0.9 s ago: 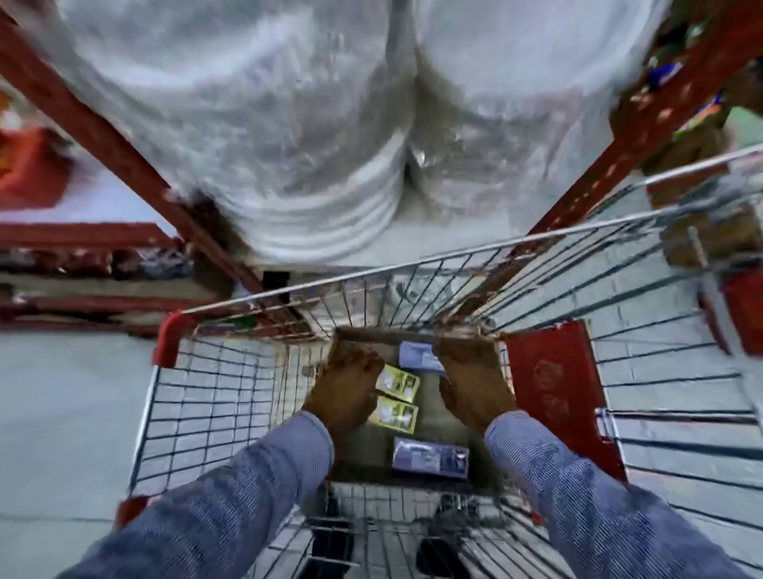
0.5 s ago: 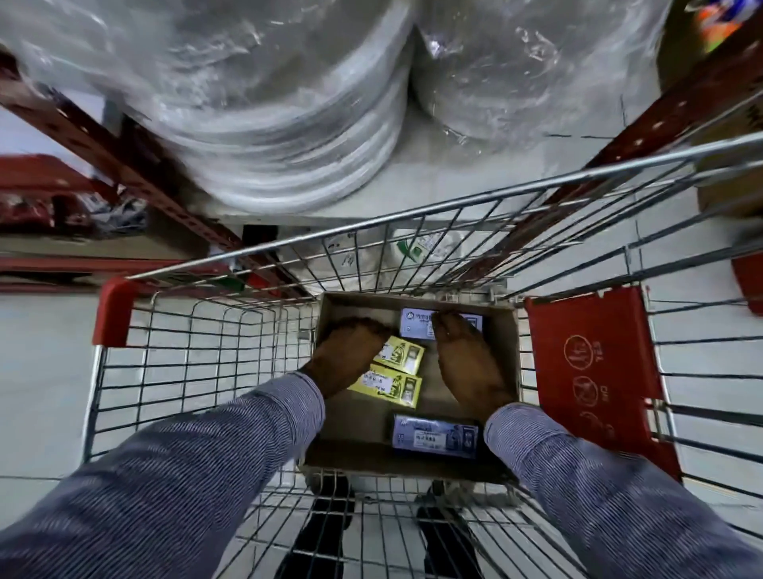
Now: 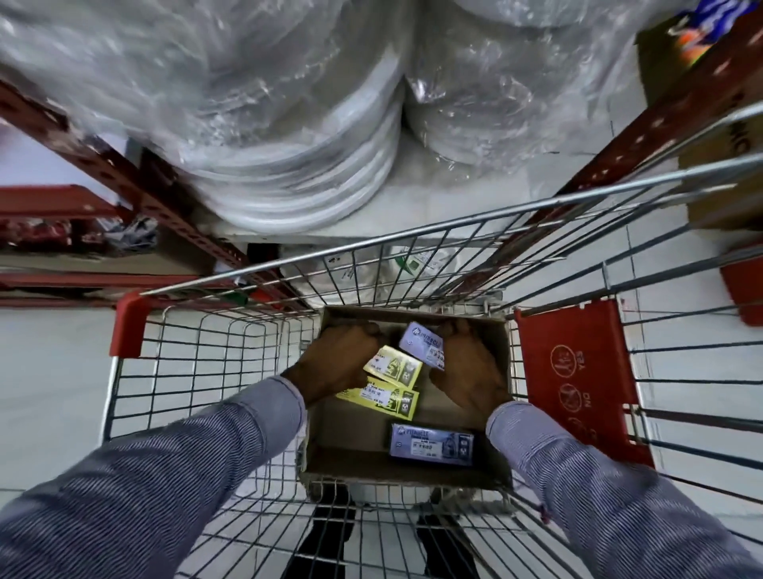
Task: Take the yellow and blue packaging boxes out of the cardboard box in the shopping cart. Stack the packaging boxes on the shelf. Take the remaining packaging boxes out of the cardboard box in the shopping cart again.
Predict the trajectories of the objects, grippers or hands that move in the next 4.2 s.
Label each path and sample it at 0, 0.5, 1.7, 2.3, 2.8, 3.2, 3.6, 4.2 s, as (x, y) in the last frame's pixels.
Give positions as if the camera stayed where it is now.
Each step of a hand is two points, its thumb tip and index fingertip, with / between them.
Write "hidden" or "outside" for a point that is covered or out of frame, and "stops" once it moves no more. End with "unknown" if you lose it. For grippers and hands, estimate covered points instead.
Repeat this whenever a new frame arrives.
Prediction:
yellow packaging box: (391, 365) (307, 340) hidden hidden hidden hidden hidden hidden
blue packaging box: (429, 346) (505, 259) hidden hidden hidden hidden hidden hidden
left hand: (361, 375)/(384, 342) (269, 399)/(297, 290) unknown
right hand: (433, 372)/(438, 333) (519, 352)/(527, 238) unknown

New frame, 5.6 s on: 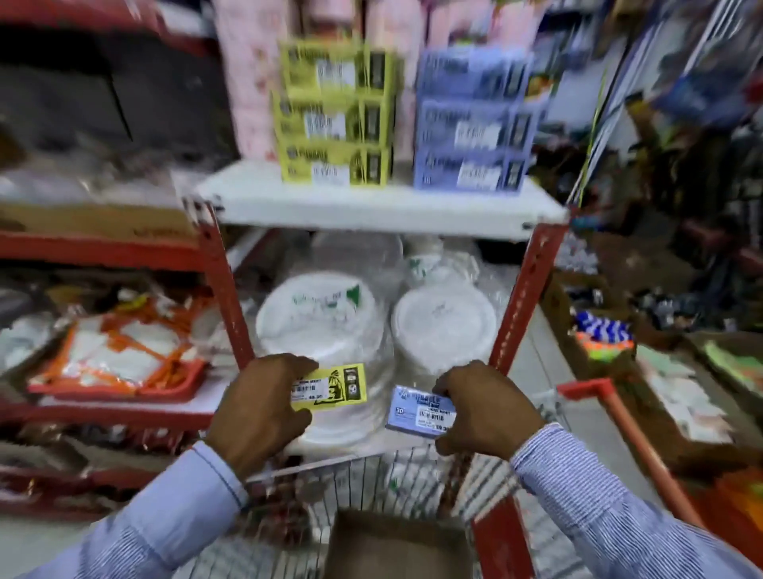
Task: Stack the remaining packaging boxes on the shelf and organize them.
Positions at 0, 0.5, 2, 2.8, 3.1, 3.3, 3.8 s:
yellow packaging box: (324, 388) (295, 135) (330, 76) (343, 83) (326, 87) stops
blue packaging box: (427, 413) (459, 133) (485, 56) (485, 56) (470, 58) (497, 69) (493, 72)
left hand: (303, 417)/(314, 367) (277, 186)/(277, 106) (313, 115)/(303, 42) (326, 116)/(314, 41) (434, 105)/(438, 19) (471, 110)/(475, 34) (468, 115)/(470, 46)
right hand: (437, 451)/(441, 409) (472, 183)/(487, 137) (346, 130)/(343, 41) (361, 111)/(366, 31) (485, 111)/(513, 39) (513, 107)/(542, 38) (506, 108)/(535, 39)

